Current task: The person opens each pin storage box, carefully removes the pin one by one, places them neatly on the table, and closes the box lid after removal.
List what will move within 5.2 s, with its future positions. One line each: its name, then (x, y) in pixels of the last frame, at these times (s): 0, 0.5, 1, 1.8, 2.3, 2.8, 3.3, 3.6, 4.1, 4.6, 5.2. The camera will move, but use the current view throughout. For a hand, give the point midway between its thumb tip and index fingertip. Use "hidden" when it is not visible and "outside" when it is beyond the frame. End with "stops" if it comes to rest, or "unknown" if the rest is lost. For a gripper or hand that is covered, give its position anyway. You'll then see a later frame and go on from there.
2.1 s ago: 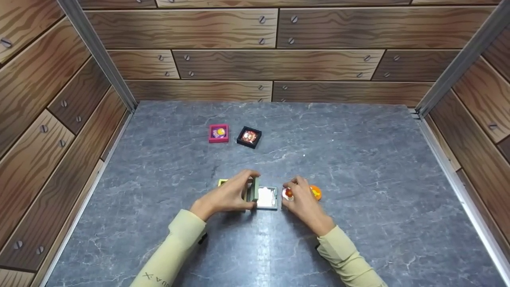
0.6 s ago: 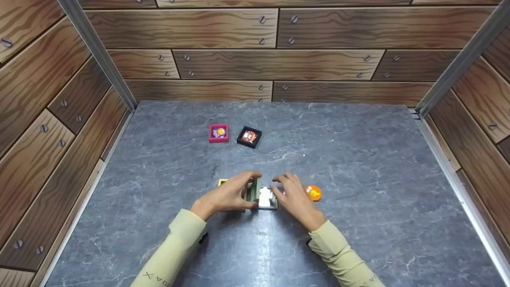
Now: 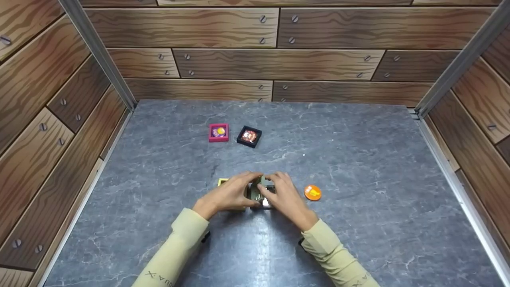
left hand: (269, 191) (274, 194) (277, 195) (278, 198) (278, 200) (277, 192) (267, 171) (262, 158) (263, 146) (261, 142) (262, 140)
right hand: (269, 184) (277, 188) (281, 189) (283, 192) (284, 192) (283, 188) (283, 178) (282, 172) (280, 170) stops

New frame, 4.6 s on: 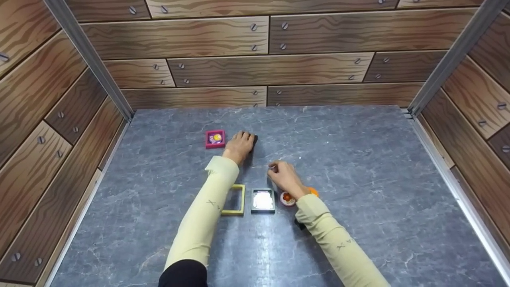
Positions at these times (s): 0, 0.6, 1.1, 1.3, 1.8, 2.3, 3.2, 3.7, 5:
black pin storage box: (250, 140) (252, 140) (252, 140) (253, 141) (254, 149) (261, 160) (261, 164) (260, 167) (266, 167)
left hand: (258, 146) (258, 145) (259, 144) (259, 146) (259, 154) (265, 168) (271, 168) (271, 170) (278, 168)

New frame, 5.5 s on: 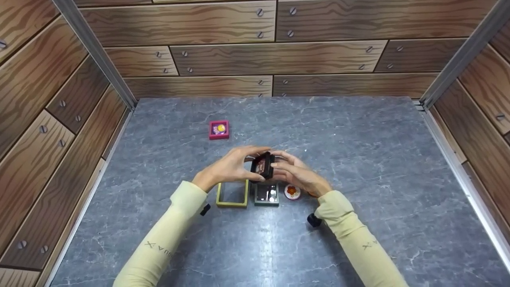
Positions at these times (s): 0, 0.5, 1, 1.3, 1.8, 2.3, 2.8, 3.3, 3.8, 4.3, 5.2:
black pin storage box: (263, 165) (255, 174) (249, 186) (244, 198) (226, 223) (225, 224) (226, 224) (225, 224) (218, 223) stops
red patterned round pin: (261, 166) (254, 174) (247, 187) (245, 198) (230, 223) (228, 224) (228, 224) (228, 224) (223, 226) (222, 226) (229, 230)
left hand: (274, 167) (267, 176) (258, 187) (247, 196) (222, 219) stops
right hand: (277, 164) (273, 175) (264, 191) (260, 204) (249, 228) (247, 229) (247, 229) (242, 224) (230, 225) (232, 227) (233, 229)

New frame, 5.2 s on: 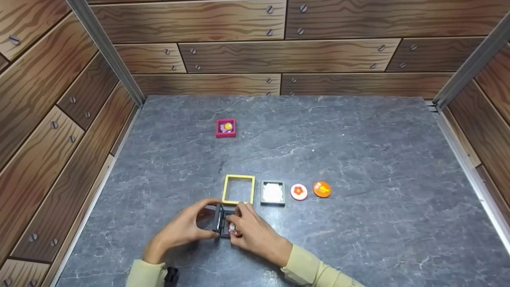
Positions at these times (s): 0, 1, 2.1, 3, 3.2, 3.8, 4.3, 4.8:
red patterned round pin: (234, 229) (255, 233) (279, 231) (294, 229) (299, 229) (313, 227) (320, 226) (322, 226)
right hand: (239, 229) (258, 234) (282, 233) (298, 230) (302, 230) (316, 228) (322, 227) (324, 226)

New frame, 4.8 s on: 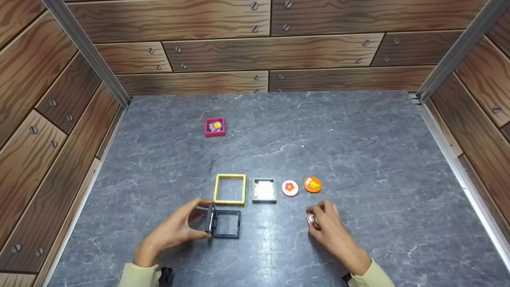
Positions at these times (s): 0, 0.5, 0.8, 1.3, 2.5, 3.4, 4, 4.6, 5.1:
left hand: (221, 222) (221, 223) (222, 222) (222, 221) (224, 221) (228, 220) (231, 220) (235, 221) (239, 224)
right hand: (316, 220) (315, 222) (315, 222) (312, 216) (255, 218) (232, 215) (232, 219) (241, 220) (247, 222)

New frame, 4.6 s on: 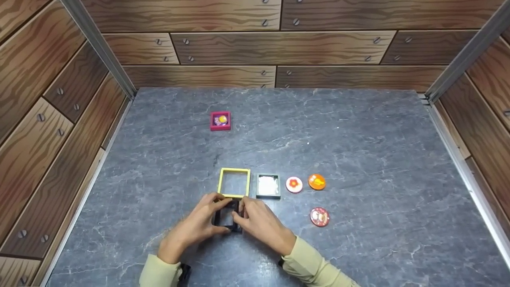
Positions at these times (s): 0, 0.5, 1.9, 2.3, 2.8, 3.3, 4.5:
left hand: (238, 216) (242, 218) (242, 198) (242, 168) (244, 146) (243, 131) (234, 126)
right hand: (245, 215) (250, 217) (252, 216) (255, 209) (261, 189) (261, 168) (262, 163)

